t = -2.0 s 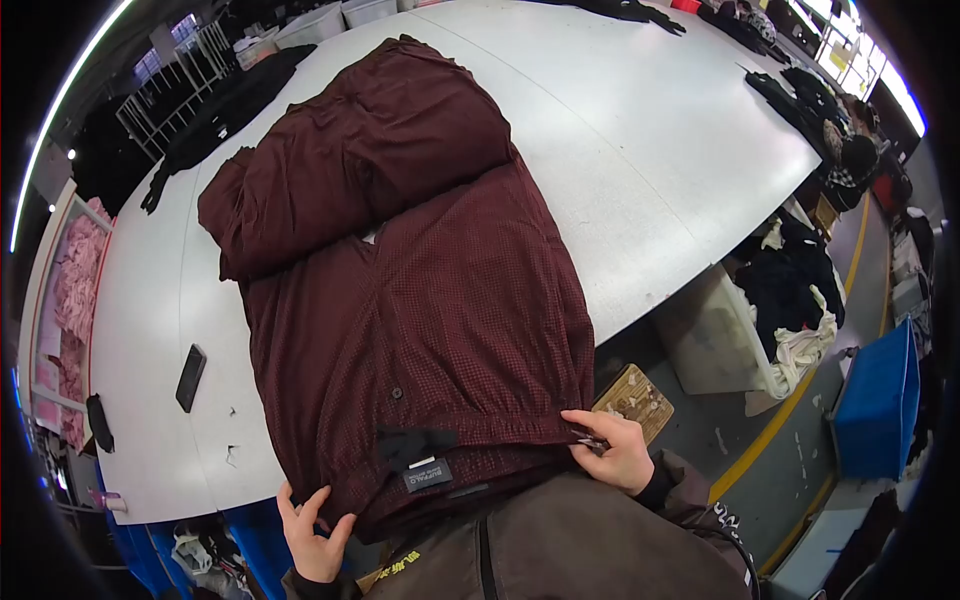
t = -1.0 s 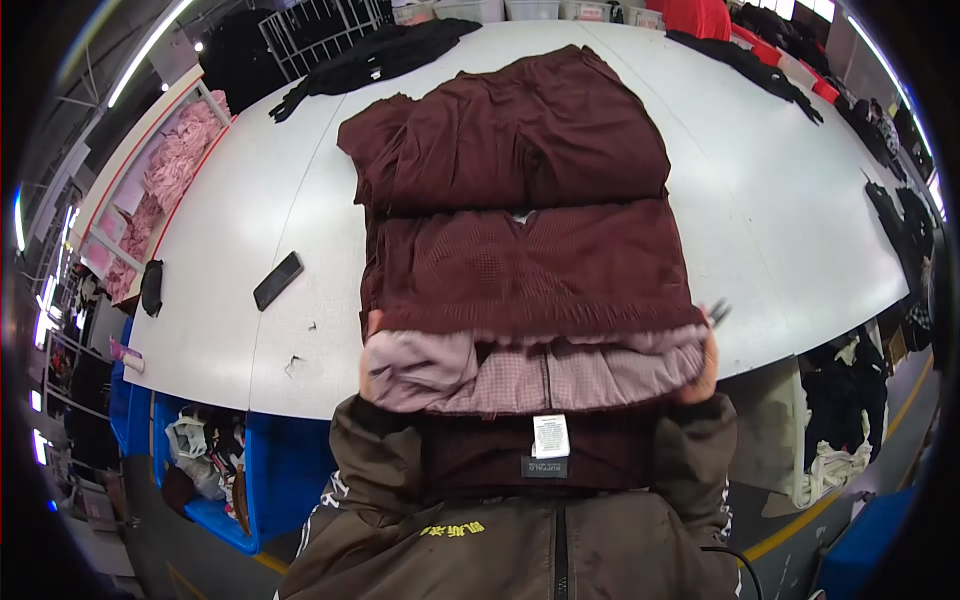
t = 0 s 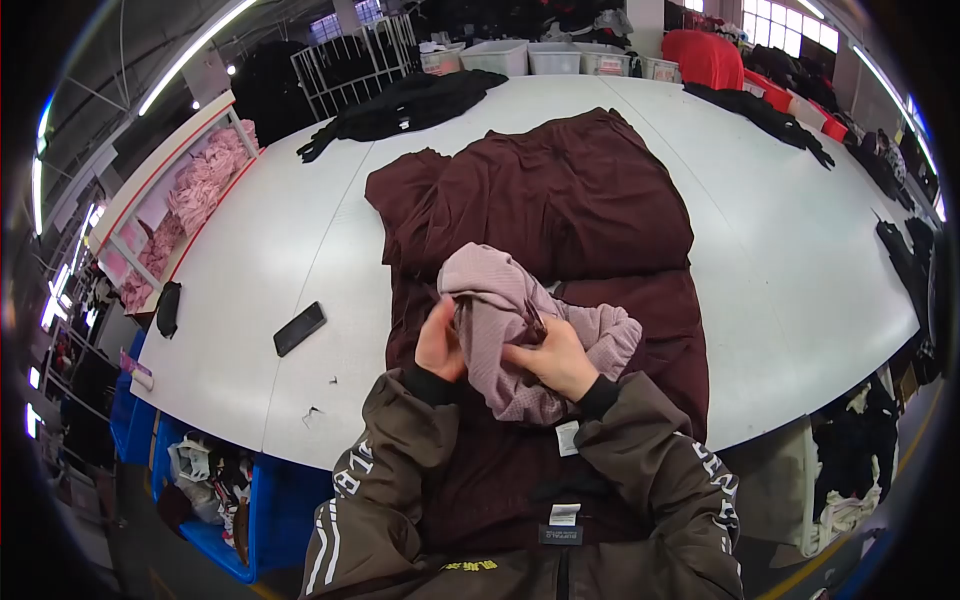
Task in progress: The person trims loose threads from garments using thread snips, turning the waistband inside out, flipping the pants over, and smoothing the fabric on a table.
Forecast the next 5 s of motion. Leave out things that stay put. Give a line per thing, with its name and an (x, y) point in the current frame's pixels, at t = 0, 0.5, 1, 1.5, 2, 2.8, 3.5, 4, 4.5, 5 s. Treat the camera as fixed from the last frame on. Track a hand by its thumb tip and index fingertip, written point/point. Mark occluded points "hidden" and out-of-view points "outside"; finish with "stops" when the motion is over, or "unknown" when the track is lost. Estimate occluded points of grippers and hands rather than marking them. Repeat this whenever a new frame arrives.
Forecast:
metal thread snips: (535, 331) (571, 304) (539, 334) (523, 333) (593, 246) (656, 308) (657, 307) (690, 500) (684, 475) (720, 538)
maroon checked pants: (540, 327) (534, 328) (537, 334) (530, 338) (524, 320) (569, 314) (566, 313) (550, 377) (545, 370) (547, 398)
left hand: (450, 289)/(479, 275) (459, 343)/(442, 273) (472, 350)/(460, 277) (465, 356)/(457, 282) (418, 342)/(413, 303) (608, 343)/(602, 334) (512, 325)/(499, 299) (414, 497)/(418, 486) (414, 465)/(416, 427) (335, 505)/(342, 491)
right hand: (511, 340)/(513, 325) (539, 326)/(542, 332) (523, 354)/(527, 357) (512, 341)/(518, 354) (582, 256)/(588, 259) (647, 309)/(625, 307) (646, 306)/(635, 310) (663, 515)/(671, 478) (649, 501)/(654, 482) (708, 530)/(715, 519)

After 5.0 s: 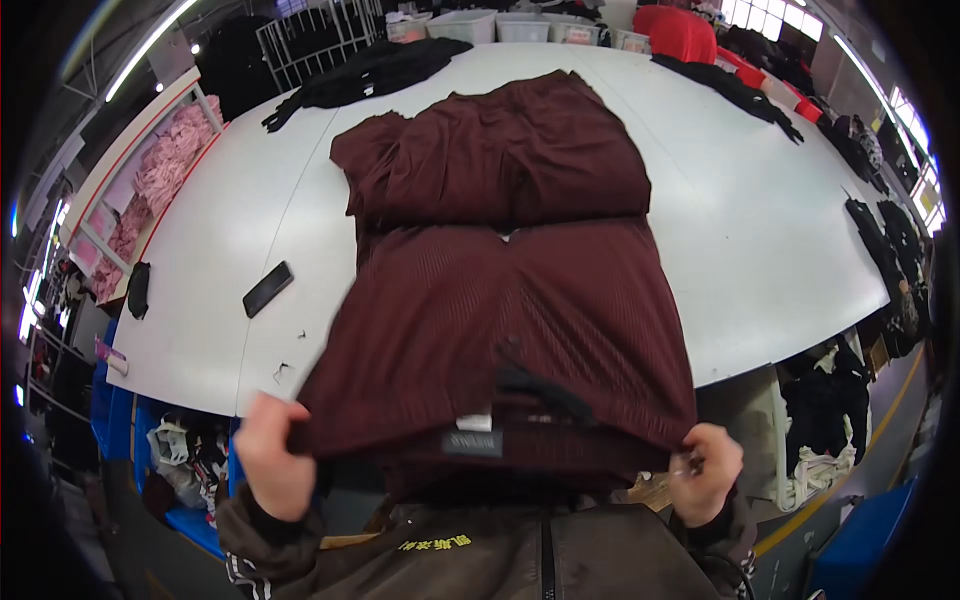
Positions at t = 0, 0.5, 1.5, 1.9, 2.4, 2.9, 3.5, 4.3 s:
metal thread snips: (691, 463) (671, 471) (679, 298) (618, 451) (626, 465) (710, 253) (643, 448) (676, 447)
maroon checked pants: (507, 330) (510, 342) (509, 345) (510, 339) (503, 354) (505, 260) stops
maroon checked pants: (507, 486) (507, 486) (507, 486) (507, 486) (507, 486) (507, 486) (513, 389) (510, 396)
left hand: (304, 438)/(310, 419) (378, 468)/(384, 442) (345, 288)/(342, 300) (429, 462)/(443, 435) (373, 472)/(394, 466) (307, 221)/(312, 206) (414, 451)/(401, 460) (372, 471)/(371, 475)
right hand: (678, 456)/(684, 443) (639, 458)/(643, 445) (666, 306)/(665, 295) (610, 459)/(610, 434) (625, 478)/(621, 465) (680, 254)/(682, 237) (630, 462)/(633, 454) (656, 456)/(659, 452)

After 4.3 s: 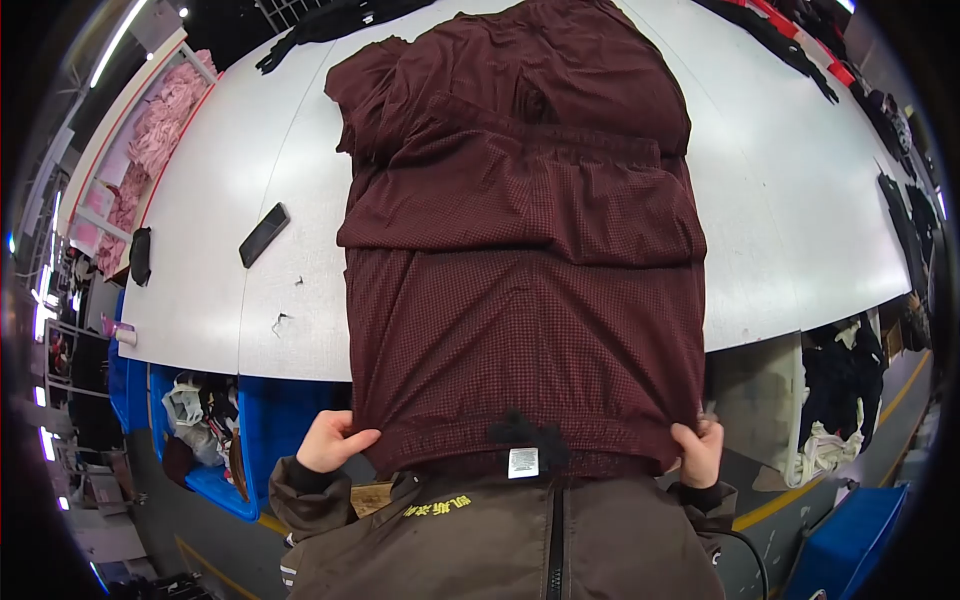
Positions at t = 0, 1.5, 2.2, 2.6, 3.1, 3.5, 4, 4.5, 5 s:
metal thread snips: (702, 418) (647, 452) (673, 319) (676, 321) (674, 320) (677, 321) (660, 451) (595, 243) (653, 234)
maroon checked pants: (522, 192) (520, 294) (522, 276) (531, 271) (530, 277) (531, 274) (528, 300) (513, 439) (513, 439)
maroon checked pants: (525, 352) (537, 452) (537, 452) (537, 452) (537, 452) (537, 452) hidden hidden hidden
left hand: (373, 435)/(372, 438) (399, 438)/(417, 407) (429, 330)/(422, 311) (548, 351)/(548, 340) (551, 372)/(557, 344) (481, 327)/(479, 317) (412, 464)/(410, 449) (397, 80)/(391, 81) (415, 164)/(398, 164)
right hand: (680, 427)/(683, 422) (658, 432)/(647, 416) (675, 346)/(665, 347) (678, 346)/(668, 347) (677, 342)/(666, 343) (677, 349)/(666, 350) (646, 445)/(635, 443) (604, 251)/(600, 248) (638, 235)/(635, 223)

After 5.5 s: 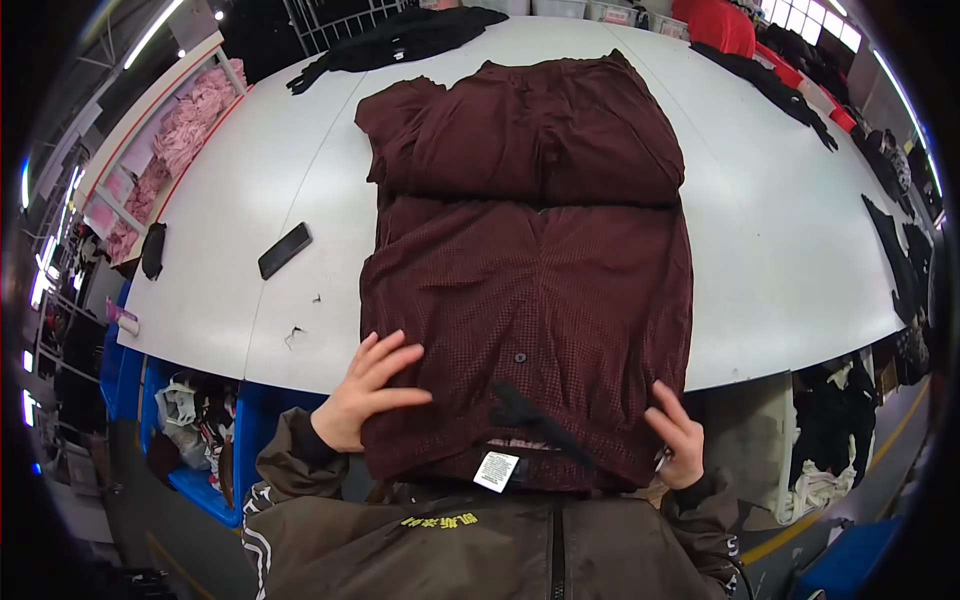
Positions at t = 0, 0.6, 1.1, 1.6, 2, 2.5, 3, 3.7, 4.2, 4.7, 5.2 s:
metal thread snips: (662, 457) (682, 396) (685, 400) (708, 394) (616, 372) (546, 361) (687, 375) (658, 484) (697, 335) (545, 326) (527, 229)
maroon checked pants: (525, 330) (530, 316) (535, 315) (536, 313) (530, 311) (527, 305) (526, 311) (524, 336) (532, 308) (532, 290) (517, 250)
left hand: (408, 410)/(426, 383) (433, 348)/(428, 333) (522, 346)/(520, 344) (508, 326)/(502, 330) (523, 358)/(527, 355) (507, 354)/(507, 347) (413, 333)/(416, 315) (394, 463)/(393, 445) (394, 310)/(425, 311) (464, 348)/(452, 328) (458, 210)/(446, 196)
right hand: (649, 429)/(646, 407) (658, 394)/(660, 409) (662, 398)/(664, 413) (688, 384)/(685, 379) (615, 390)/(607, 357) (557, 374)/(559, 359) (667, 370)/(682, 349) (639, 484)/(643, 458) (682, 337)/(672, 328) (540, 339)/(524, 318) (501, 241)/(505, 245)

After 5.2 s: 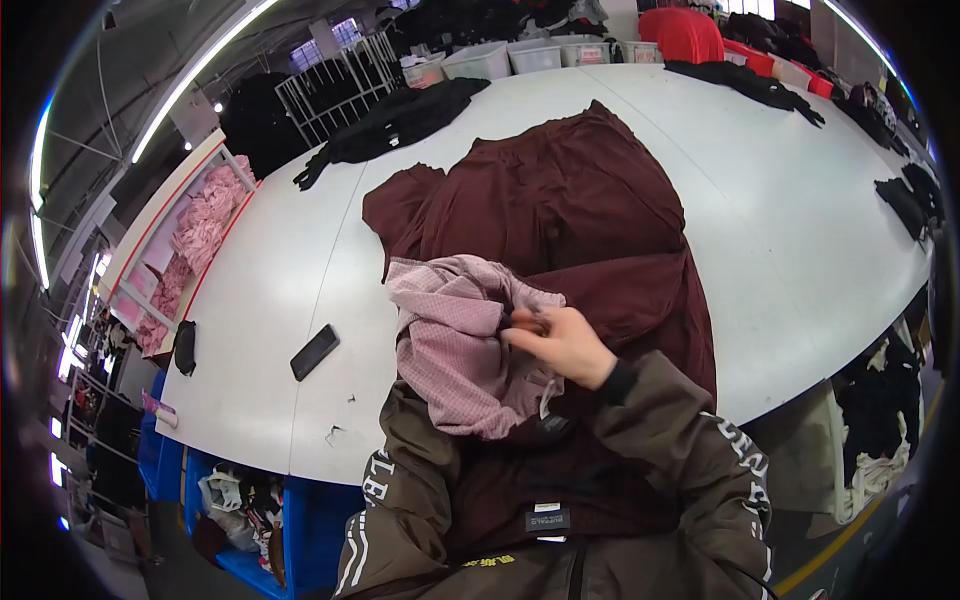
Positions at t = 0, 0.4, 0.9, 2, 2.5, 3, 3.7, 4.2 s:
metal thread snips: (535, 322) (617, 311) (709, 296) (689, 334) (740, 379) (705, 476) (767, 460) (726, 396)
maroon checked pants: (533, 337) (518, 335) (571, 331) (576, 347) (564, 366) (553, 391) (550, 420) (555, 409)
left hand: (469, 308)/(457, 295) (398, 317)/(385, 308) (595, 415)/(607, 409) (525, 352)/(522, 344) (429, 422)/(436, 402) (457, 517)/(457, 500) (395, 455)/(391, 460) (397, 379)/(389, 387)
right hand: (511, 339)/(517, 341) (544, 255)/(542, 257) (691, 299)/(663, 283) (676, 344)/(661, 331) (700, 401)/(700, 386) (681, 503)/(685, 486) (732, 467)/(735, 470) (713, 395)/(719, 370)

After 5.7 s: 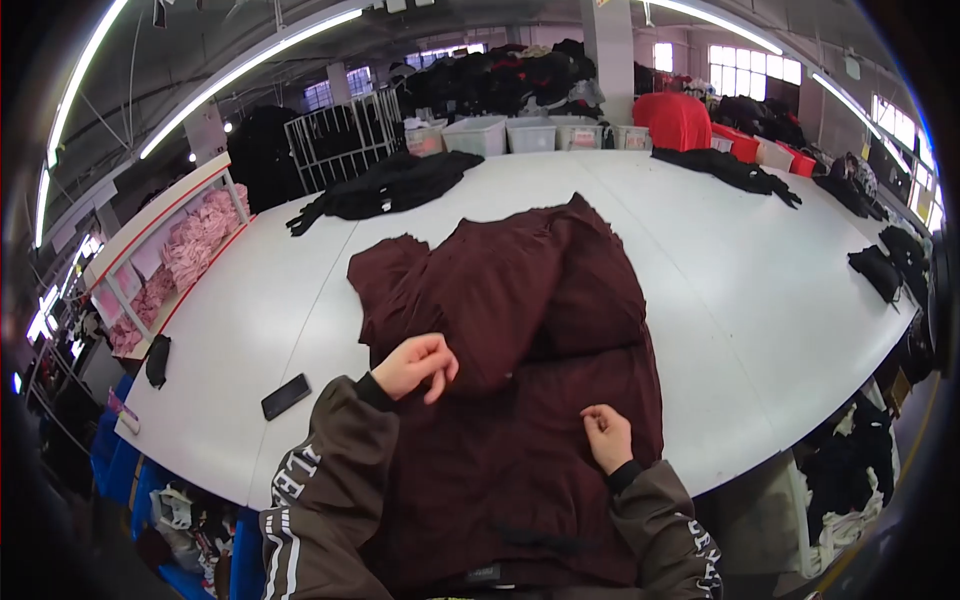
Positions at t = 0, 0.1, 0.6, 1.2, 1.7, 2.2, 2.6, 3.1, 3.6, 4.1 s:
metal thread snips: (602, 423) (601, 420) (603, 413) (694, 488) (661, 565) (688, 538) (669, 437) (529, 491) (541, 411) (550, 331)
maroon checked pants: (502, 300) (518, 338) (544, 324) (500, 473) (502, 469) (508, 470) (511, 443) (506, 446) (491, 405) (483, 399)
left hand: (447, 361)/(440, 369) (432, 396)/(430, 397) (513, 356)/(504, 351) (391, 579)/(394, 564) (358, 574)/(364, 560) (378, 561)/(392, 553) (390, 460)/(410, 463) (461, 476)/(460, 450) (378, 360)/(415, 347) (370, 377)/(393, 363)
right hand: (589, 420)/(585, 416) (588, 421)/(585, 414) (594, 415)/(591, 407) (676, 488)/(674, 473) (647, 569)/(639, 552) (652, 559)/(647, 555) (649, 428)/(635, 429) (525, 495)/(509, 488) (474, 478)/(471, 479) (525, 332)/(509, 325)

